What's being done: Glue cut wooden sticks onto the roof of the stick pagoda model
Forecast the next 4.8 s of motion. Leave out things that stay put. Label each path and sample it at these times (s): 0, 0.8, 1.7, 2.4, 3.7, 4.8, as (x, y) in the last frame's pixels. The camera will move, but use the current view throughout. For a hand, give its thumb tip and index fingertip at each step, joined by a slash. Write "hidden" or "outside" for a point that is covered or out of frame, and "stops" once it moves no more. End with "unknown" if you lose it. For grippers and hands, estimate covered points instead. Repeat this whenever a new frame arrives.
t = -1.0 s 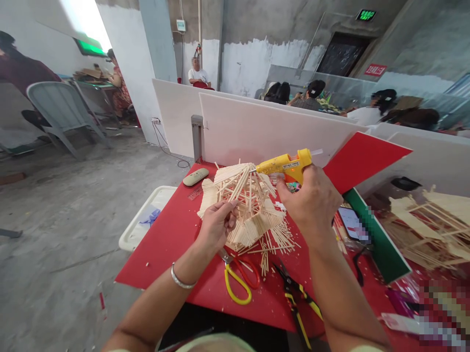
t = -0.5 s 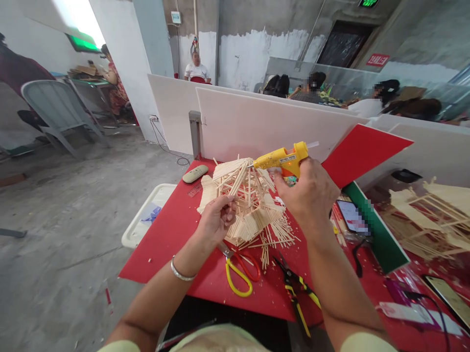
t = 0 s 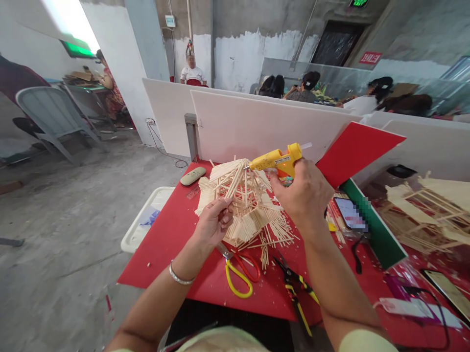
yellow hot glue gun: (283, 159) (281, 163) (274, 167) (274, 168) (285, 162) (287, 165)
right hand: (277, 171)/(291, 164) (276, 175)/(289, 169) (272, 179)/(283, 169) (273, 179)/(284, 166) (280, 173)/(293, 165) (283, 179)/(293, 171)

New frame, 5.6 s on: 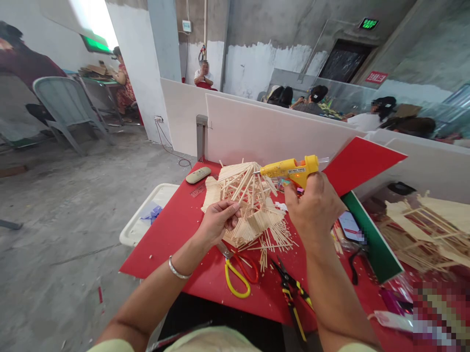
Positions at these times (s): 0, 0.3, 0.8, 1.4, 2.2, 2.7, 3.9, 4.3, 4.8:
yellow hot glue gun: (298, 171) (298, 172) (298, 171) (291, 186) (279, 186) (280, 186) (329, 276) stops
right hand: (293, 183)/(302, 178) (294, 184)/(302, 177) (294, 183)/(303, 176) (286, 196)/(293, 192) (281, 198)/(285, 194) (280, 197)/(285, 190) (291, 222)/(286, 217) (257, 184)/(261, 186) (253, 194)/(244, 185)

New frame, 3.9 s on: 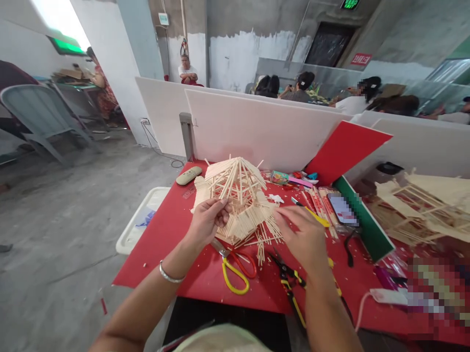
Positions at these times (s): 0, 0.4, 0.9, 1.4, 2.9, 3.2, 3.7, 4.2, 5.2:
left hand: (228, 200)/(230, 202) (228, 200)/(230, 203) (227, 198)/(227, 202) (229, 197)/(225, 200) (224, 194)/(225, 197) stops
right hand: (280, 215)/(275, 210) (241, 180)/(246, 182) (240, 191)/(230, 183) (236, 191)/(230, 179) (237, 188)/(232, 177) (235, 188)/(232, 176) (234, 188)/(234, 177) (233, 189)/(233, 178) (231, 192)/(231, 180)

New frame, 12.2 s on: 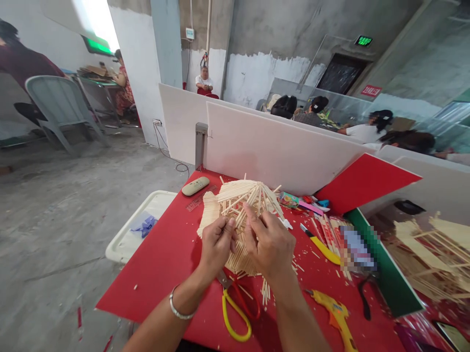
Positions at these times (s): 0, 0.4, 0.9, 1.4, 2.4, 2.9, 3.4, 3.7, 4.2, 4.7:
thin wooden stick: hidden hidden hidden hidden (284, 282) (267, 275) (253, 226) (252, 222) (251, 222) (260, 250)
left hand: (237, 221)/(236, 237) (236, 220)/(237, 234) (226, 240)/(228, 235) (282, 317)/(278, 319) (233, 287)/(229, 292) (248, 298)/(254, 298) (248, 252)/(250, 253) (250, 246)/(251, 245) (249, 245)/(249, 245) (237, 265)/(235, 246)
right hand: (250, 223)/(246, 203) (249, 224)/(245, 204) (260, 255)/(255, 231) (295, 300)/(288, 294) (305, 281)/(301, 275) (272, 297)/(269, 282) (265, 253)/(265, 236) (261, 227)/(260, 211) (261, 219)/(258, 210) (281, 244)/(271, 235)

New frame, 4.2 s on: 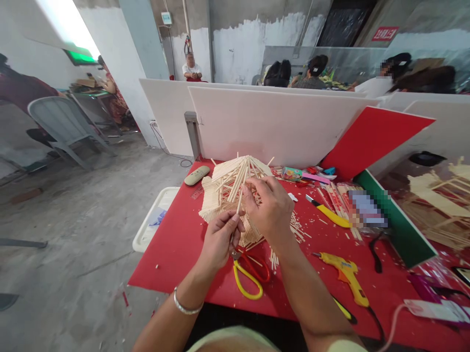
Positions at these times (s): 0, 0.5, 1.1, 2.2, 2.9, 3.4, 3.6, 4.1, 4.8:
thin wooden stick: (241, 194) (248, 215) (236, 192) (241, 187) (241, 186) (239, 186) (237, 186) (237, 187) (253, 219)
left hand: (240, 214)/(243, 215) (228, 230)/(226, 215) (235, 216)/(239, 213) (241, 204)/(240, 210) (237, 205)/(237, 208) (235, 206)/(233, 208) (233, 206)/(233, 208) (233, 206)/(232, 208) (245, 242)/(243, 242)
right hand: (248, 188)/(246, 181) (269, 208)/(258, 200) (245, 243)/(243, 244) (246, 181)/(250, 182) (246, 179)/(250, 181) (245, 178)/(249, 181) (244, 179)/(248, 181) (244, 179)/(248, 181) (294, 250)/(293, 245)

